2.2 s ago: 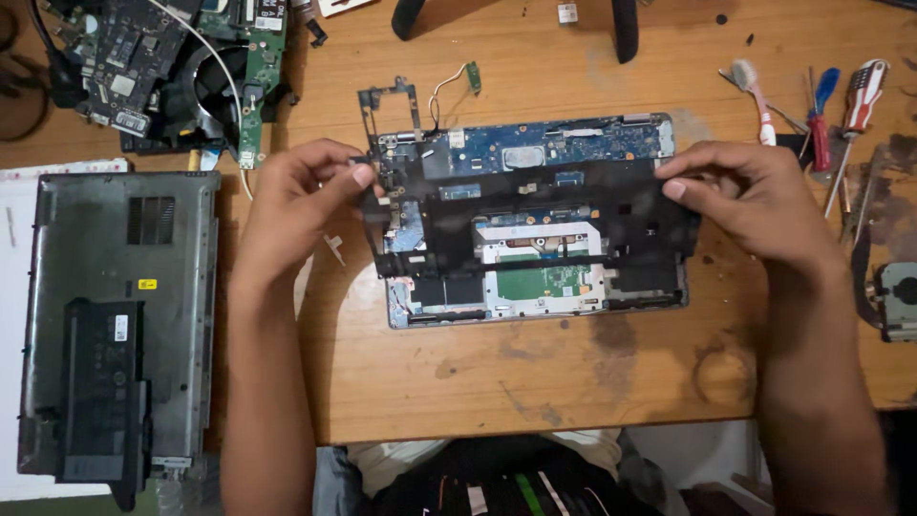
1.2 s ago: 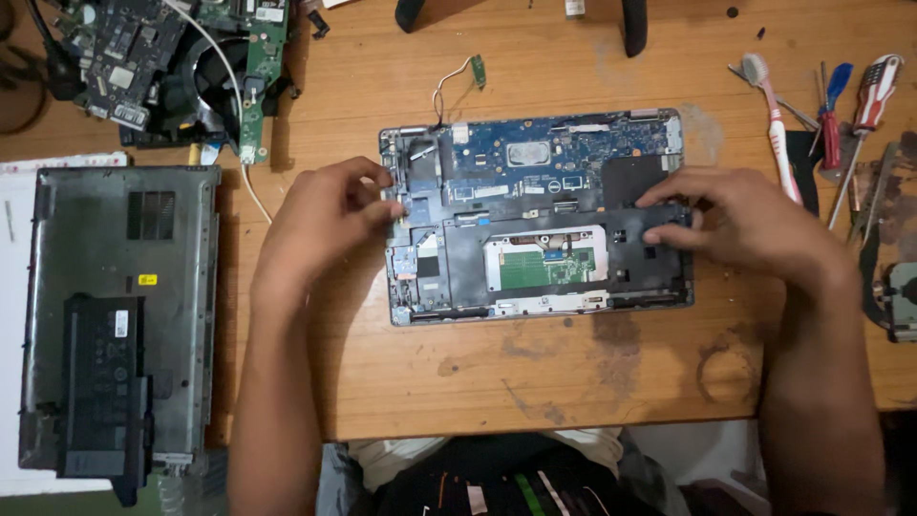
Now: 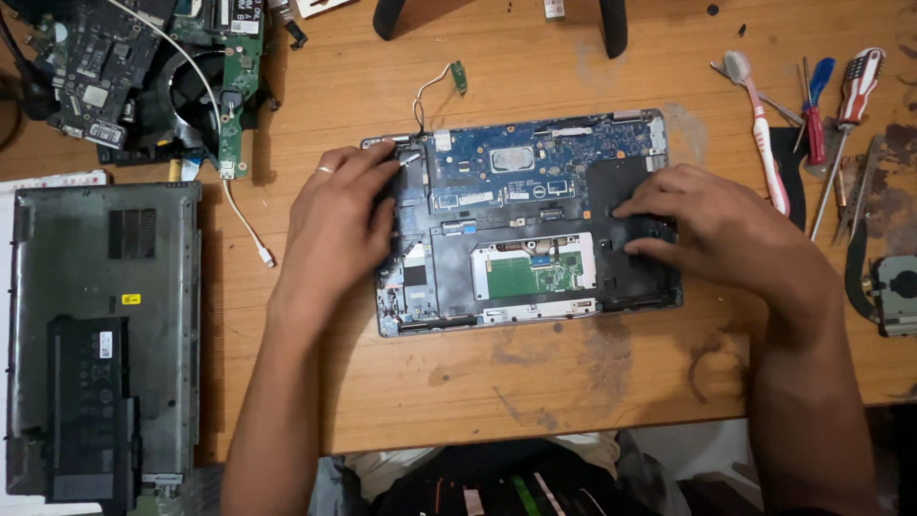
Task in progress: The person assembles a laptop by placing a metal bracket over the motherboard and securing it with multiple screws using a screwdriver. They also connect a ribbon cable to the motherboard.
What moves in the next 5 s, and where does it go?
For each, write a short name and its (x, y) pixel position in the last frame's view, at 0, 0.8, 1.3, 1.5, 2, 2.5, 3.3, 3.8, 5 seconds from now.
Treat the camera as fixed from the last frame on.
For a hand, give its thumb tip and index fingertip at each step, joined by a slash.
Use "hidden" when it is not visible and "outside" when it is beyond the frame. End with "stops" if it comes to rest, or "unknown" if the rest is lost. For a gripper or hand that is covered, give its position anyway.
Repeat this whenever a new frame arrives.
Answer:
left hand: (387, 205)/(394, 166) (457, 228)/(403, 145) (455, 221)/(400, 140) (442, 205)/(381, 126) (427, 196)/(394, 159) (434, 198)/(378, 143) (430, 192)/(382, 138) (428, 190)/(376, 132) (449, 237)/(389, 142)
right hand: (632, 257)/(622, 214) (663, 243)/(673, 204) (654, 237)/(687, 218) (651, 237)/(685, 218) (671, 205)/(696, 191) (659, 215)/(705, 218) (668, 199)/(699, 200) (723, 178)/(739, 176) (892, 135)/(911, 138)

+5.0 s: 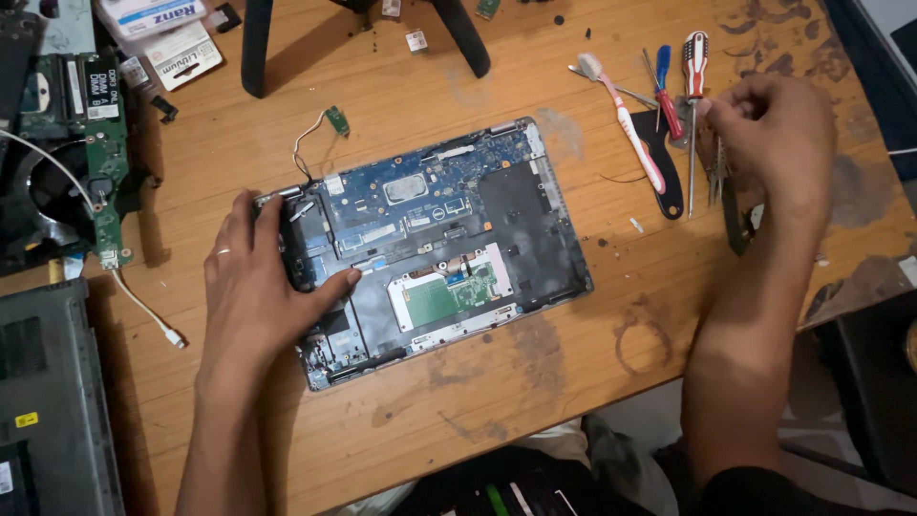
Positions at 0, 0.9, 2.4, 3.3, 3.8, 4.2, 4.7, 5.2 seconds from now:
American flag handle screwdriver: (695, 86) (695, 86) (695, 86) (869, 68) (809, 42) (809, 59) (823, 40) (706, 141)
small red screwdriver: (669, 112) (669, 112) (667, 124) (681, 128) stops
left hand: (353, 279)/(270, 199) (349, 280)/(268, 201) (341, 265)/(252, 194) (338, 244)/(272, 197) (598, 307)/(589, 288) (614, 282)/(612, 274) (586, 277)/(592, 277) (429, 248)/(426, 240)
right hand: (712, 109)/(727, 109) (658, 148)/(659, 131) (687, 147)/(703, 142) (894, 27)/(868, 35) (845, 36)/(808, 42) (854, 42)/(812, 57) (814, 40)/(781, 53) (586, 168)/(587, 164)

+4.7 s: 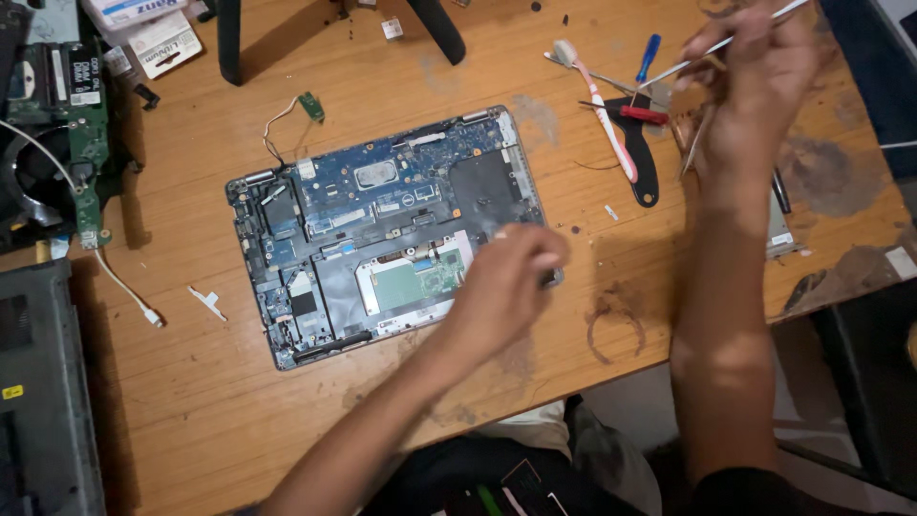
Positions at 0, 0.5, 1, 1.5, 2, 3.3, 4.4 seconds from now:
American flag handle screwdriver: (767, 20) (650, 121) (590, 195) (582, 202) (569, 188) (605, 124) (574, 149)
tiny screw: hidden hidden (409, 243) (409, 246) (420, 248) (523, 217) hidden
left hand: (544, 260)/(549, 260) (389, 231)/(387, 223) (392, 239)/(396, 247) (400, 245)/(405, 247) (410, 244)/(416, 249) (403, 240)/(422, 254) (481, 218)/(473, 199)
right hand: (756, 20)/(731, 35) (540, 151)/(542, 148) (486, 229)/(496, 224) (479, 232)/(488, 230) (484, 226)/(486, 226) (554, 188)/(554, 187) (516, 203)/(558, 198)

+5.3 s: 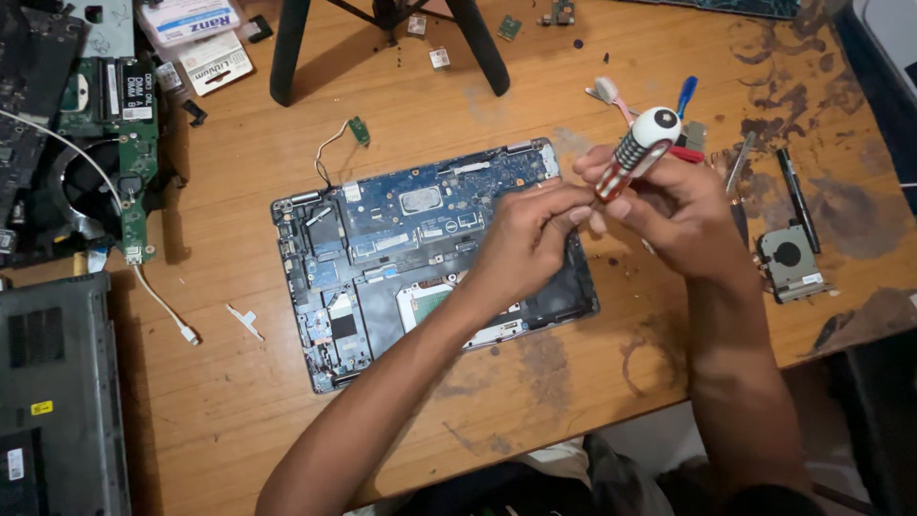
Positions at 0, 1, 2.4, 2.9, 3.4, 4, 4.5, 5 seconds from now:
American flag handle screwdriver: (619, 175) (641, 201) outside (904, 193) (869, 188) (747, 147) (721, 159) (715, 167)
tiny screw: hidden hidden hidden hidden hidden (502, 215) (518, 220) (522, 226)
left hand: (583, 210)/(598, 202) (578, 223)/(594, 220) (626, 244)/(626, 240) (650, 256)/(641, 254) (613, 184)/(611, 179) (496, 222)/(496, 208) (508, 223)/(512, 213) (512, 228)/(518, 224)
right hand: (610, 211)/(595, 172) (622, 232)/(611, 201) (855, 149)/(854, 150) (880, 141)/(859, 148) (826, 132)/(824, 118) (674, 172)/(648, 176) (638, 183)/(622, 186) (627, 192)/(617, 193)

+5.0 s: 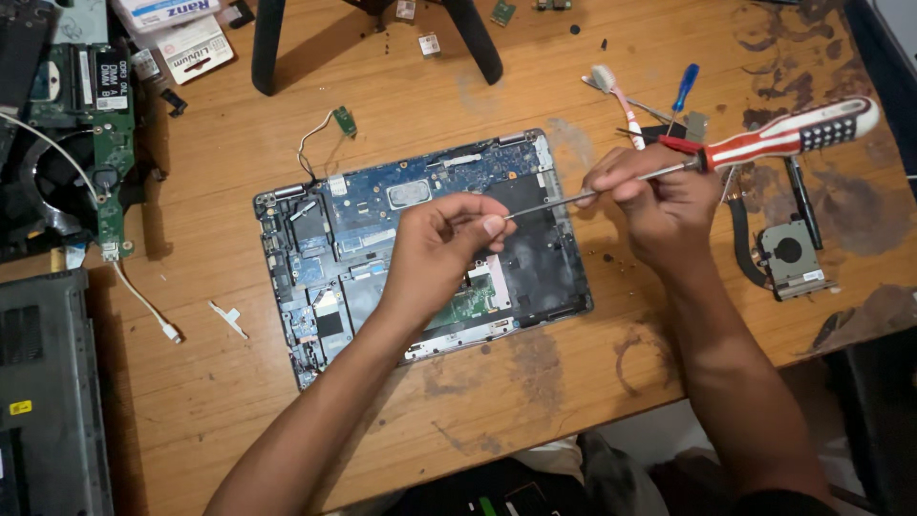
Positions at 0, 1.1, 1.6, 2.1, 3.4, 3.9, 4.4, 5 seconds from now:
American flag handle screwdriver: (711, 158) (723, 183) (737, 134) (679, 236) (640, 262) (650, 286) (659, 299) (668, 299)
tiny screw: (509, 218) (507, 210) (533, 231) (572, 305) hidden hidden hidden hidden
left hand: (498, 220)/(505, 215) (491, 212)/(505, 205) (513, 222)/(532, 217) (513, 225)/(529, 219) (573, 298)/(585, 295) (570, 300)/(582, 297) (554, 304)/(587, 301) (551, 307)/(589, 305)
right hand: (617, 184)/(607, 184) (617, 206)/(611, 196) (658, 174)/(628, 182) (615, 295)/(625, 285) (605, 322)/(596, 297) (649, 329)/(621, 300) (712, 313)/(631, 309) (717, 325)/(634, 311)

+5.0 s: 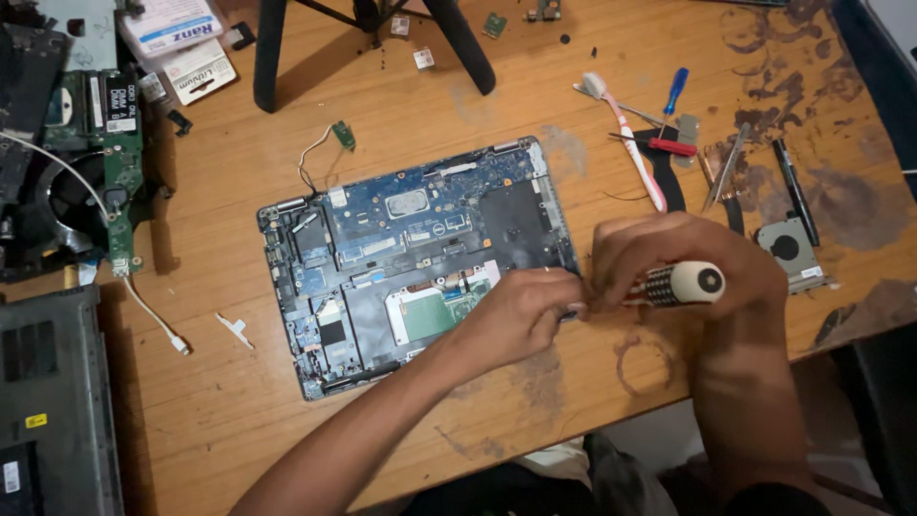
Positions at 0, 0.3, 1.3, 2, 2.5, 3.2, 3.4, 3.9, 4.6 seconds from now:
American flag handle screwdriver: (648, 290) (637, 297) outside (750, 215) (550, 222) (485, 226) (483, 239) (449, 196) (413, 172)
tiny screw: hidden hidden hidden hidden (356, 288) (309, 279) (302, 275) (272, 276) (292, 316)
left hand: (546, 308)/(582, 304) (547, 309)/(583, 304) (623, 288)/(622, 284) (551, 287)/(548, 285) (339, 288)/(340, 285) (295, 281)/(308, 277) (288, 279)/(298, 276) (269, 280)/(269, 278) (209, 261)/(231, 261)
right hand: (692, 311)/(619, 304) (656, 324)/(614, 313) (881, 136)/(842, 138) (693, 171)/(688, 145) (458, 256)/(443, 255) (398, 258)/(385, 253) (387, 265)/(376, 257) (365, 239)/(354, 240) (350, 231)/(355, 251)

